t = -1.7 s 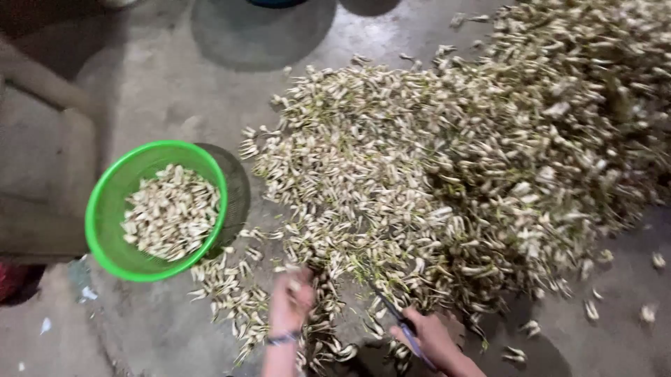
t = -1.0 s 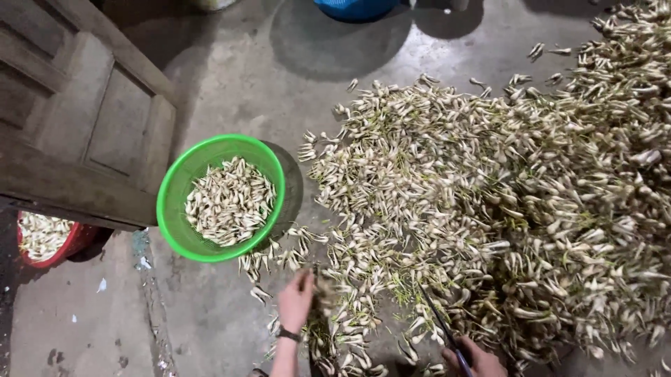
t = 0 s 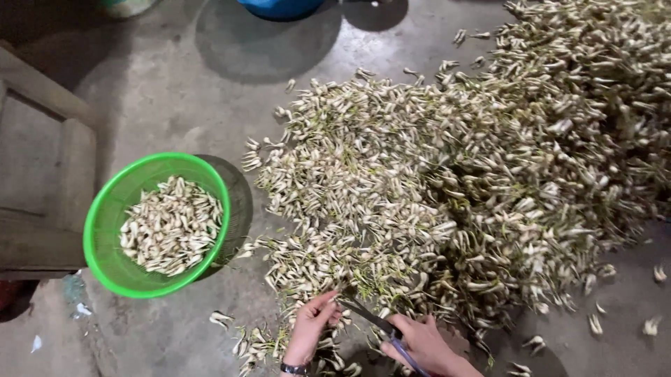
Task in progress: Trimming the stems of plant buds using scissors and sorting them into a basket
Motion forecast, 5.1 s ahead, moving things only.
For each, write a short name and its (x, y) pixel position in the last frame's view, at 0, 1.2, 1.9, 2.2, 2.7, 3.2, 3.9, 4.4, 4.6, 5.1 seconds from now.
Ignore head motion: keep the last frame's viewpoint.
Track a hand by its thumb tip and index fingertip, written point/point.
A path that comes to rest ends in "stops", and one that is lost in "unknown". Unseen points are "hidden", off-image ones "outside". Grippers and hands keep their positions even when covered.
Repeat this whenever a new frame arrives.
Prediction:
white plant bud: hidden (273, 300) (328, 306) (346, 320) hidden hidden hidden hidden hidden hidden
white plant bud: hidden hidden hidden hidden (308, 287) (291, 304) (345, 315) hidden hidden hidden
white plant bud: hidden hidden hidden hidden hidden hidden hidden (270, 283) (262, 295) (340, 311)
left hand: (333, 306)/(337, 292) (282, 306)/(277, 298) (327, 312)/(334, 305) (345, 326)/(353, 328) (314, 290)/(305, 280) (295, 311)/(287, 300) (339, 322)/(349, 308) (297, 285)/(281, 282) (271, 304)/(256, 297) (332, 315)/(339, 307)
right hand: (384, 348)/(390, 329) (387, 346)/(399, 341) (383, 352)/(393, 343) (382, 355)/(391, 342) (384, 344)/(399, 345) (385, 349)/(395, 348) (383, 348)/(391, 349) stops

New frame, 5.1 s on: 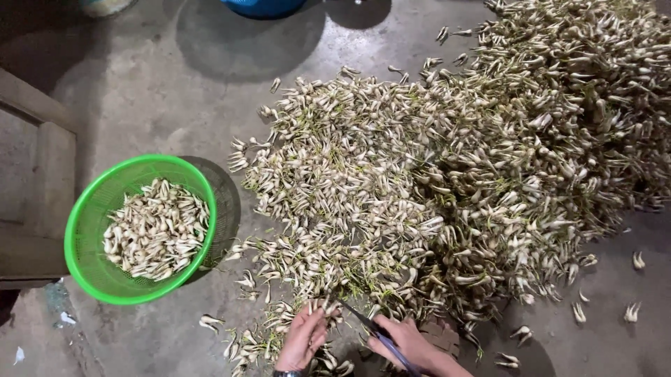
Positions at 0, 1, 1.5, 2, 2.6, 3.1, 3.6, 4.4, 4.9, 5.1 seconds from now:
purple-handled scissors: (377, 332) (381, 325) (371, 328) (375, 334) (380, 328) (376, 329) (389, 328) (397, 323) (389, 332) (391, 332)
white plant bud: (210, 322) (203, 315) (324, 303) (336, 315) hidden hidden hidden hidden hidden hidden
white plant bud: hidden hidden (244, 279) (244, 279) (244, 281) (321, 307) hidden hidden hidden hidden
white plant bud: hidden hidden hidden hidden hidden hidden hidden (314, 260) (338, 294) (342, 295)
left hand: (319, 312)/(326, 303) (211, 316)/(196, 310) (317, 311)/(320, 299) (327, 318)/(329, 307) (252, 284)/(240, 288) (321, 318)/(328, 303) (336, 299)/(336, 295) (318, 265)/(308, 263) (325, 296)/(335, 299) (335, 300)/(342, 298)
right hand: (371, 340)/(377, 338) (376, 339)/(382, 340) (367, 343)/(373, 334) (369, 347)/(381, 340) (372, 339)/(383, 338) (369, 344)/(383, 334) (377, 336)/(392, 336) (388, 333)/(400, 336) (382, 340)/(385, 337) (383, 340)/(385, 337)

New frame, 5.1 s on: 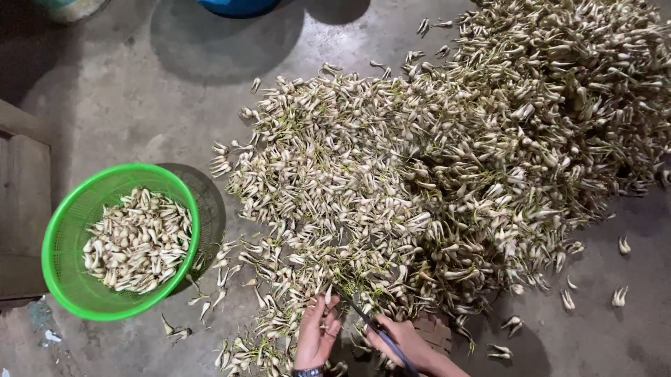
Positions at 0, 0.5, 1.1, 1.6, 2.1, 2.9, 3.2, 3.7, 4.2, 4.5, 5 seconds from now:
purple-handled scissors: (376, 330) (377, 322) (384, 319) (385, 318) (389, 318) (380, 326) (379, 327) (378, 326) (375, 329) (374, 327) (379, 323)
white plant bud: hidden hidden hidden hidden (322, 256) (326, 302) (341, 305) hidden hidden hidden hidden
white plant bud: hidden hidden hidden hidden hidden hidden hidden (275, 285) (331, 300) (305, 293) hidden
left hand: (319, 300)/(326, 298) (322, 299)/(330, 297) (290, 262)/(284, 248) (299, 247)/(303, 249) (327, 257)/(319, 252) (340, 300)/(342, 291) (335, 301)/(339, 294) (286, 286)/(281, 283) (325, 303)/(332, 293) (300, 298)/(307, 284) (252, 267)/(247, 260)
right hand: (369, 338)/(371, 335) (372, 329)/(378, 337) (377, 325)/(385, 333) (378, 325)/(386, 332) (380, 321)/(388, 330) (373, 334)/(377, 334) (371, 334)/(380, 337) (372, 335)/(380, 338) (370, 337)/(375, 337) (368, 335)/(380, 337) (368, 330)/(377, 335)

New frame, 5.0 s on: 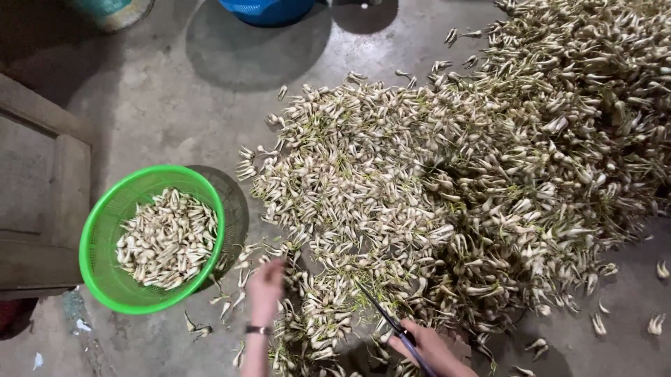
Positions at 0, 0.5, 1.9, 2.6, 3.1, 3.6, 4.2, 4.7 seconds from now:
white plant bud: hidden hidden (300, 272) (352, 301) hidden hidden hidden hidden
white plant bud: hidden hidden hidden hidden hidden (338, 296) (351, 307) hidden
left hand: (275, 265)/(271, 259) (291, 292)/(289, 285) (314, 280)/(303, 277) (345, 309)/(352, 297) (331, 280)/(319, 275) (333, 298)/(341, 294) (348, 306)/(353, 301) (336, 286)/(328, 284)

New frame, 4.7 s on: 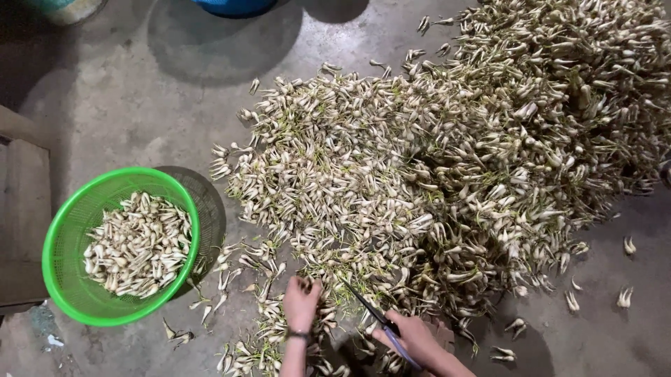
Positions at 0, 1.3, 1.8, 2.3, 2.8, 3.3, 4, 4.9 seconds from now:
white plant bud: (306, 283) (337, 297) hidden hidden hidden hidden hidden hidden
white plant bud: hidden hidden (304, 277) (336, 300) (343, 323) hidden hidden hidden
handful of white plant buds: hidden hidden hidden hidden hidden hidden (322, 319) (139, 274)
left hand: (318, 284)/(310, 282) (335, 303)/(338, 288) (309, 282)/(305, 281) (335, 306)/(339, 295) (345, 318)/(347, 320) (292, 292)/(292, 280) (325, 305)/(325, 296) (143, 288)/(155, 280)
right hand: (373, 330)/(386, 332) (373, 331)/(377, 333) (374, 328)/(383, 335) (375, 332)/(381, 333) (376, 337)/(391, 336) (380, 330)/(392, 332) (374, 337)/(373, 339) (375, 337)/(383, 341)

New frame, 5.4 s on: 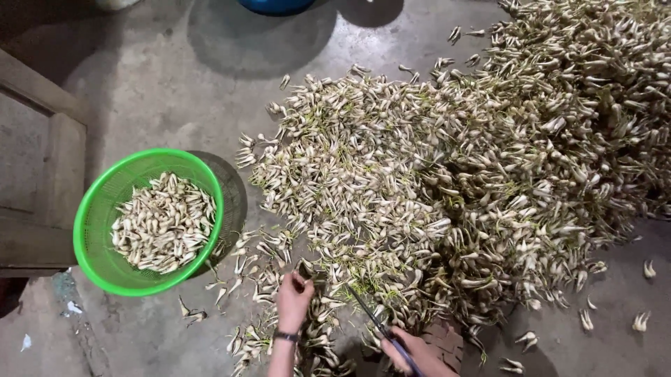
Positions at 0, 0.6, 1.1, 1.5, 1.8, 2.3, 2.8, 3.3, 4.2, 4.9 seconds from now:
purple-handled scissors: (385, 331) (390, 340) (395, 341) (395, 339) (394, 341) (390, 339) (391, 342) (388, 341) (388, 332) (399, 343)
white plant bud: (300, 279) (354, 311) hidden hidden hidden hidden hidden hidden hidden hidden
white plant bud: hidden hidden hidden hidden hidden (306, 268) (332, 305) (349, 324) hidden hidden
left hand: (309, 285)/(304, 281) (346, 313)/(355, 305) (317, 309)/(307, 304) (300, 298)/(295, 293) (293, 304)/(297, 290) (317, 285)/(311, 277) (335, 310)/(339, 296) (347, 324)/(353, 323) (319, 293)/(326, 296) (342, 311)/(341, 305)
right hand: (383, 342)/(382, 344) (383, 347)/(389, 346) (387, 351)/(398, 356) (388, 348)/(398, 352) (386, 351)/(399, 354) (385, 352)/(399, 354) (386, 352)/(393, 349) (381, 355)/(392, 349) (381, 341)/(390, 340) (392, 347)/(395, 349)

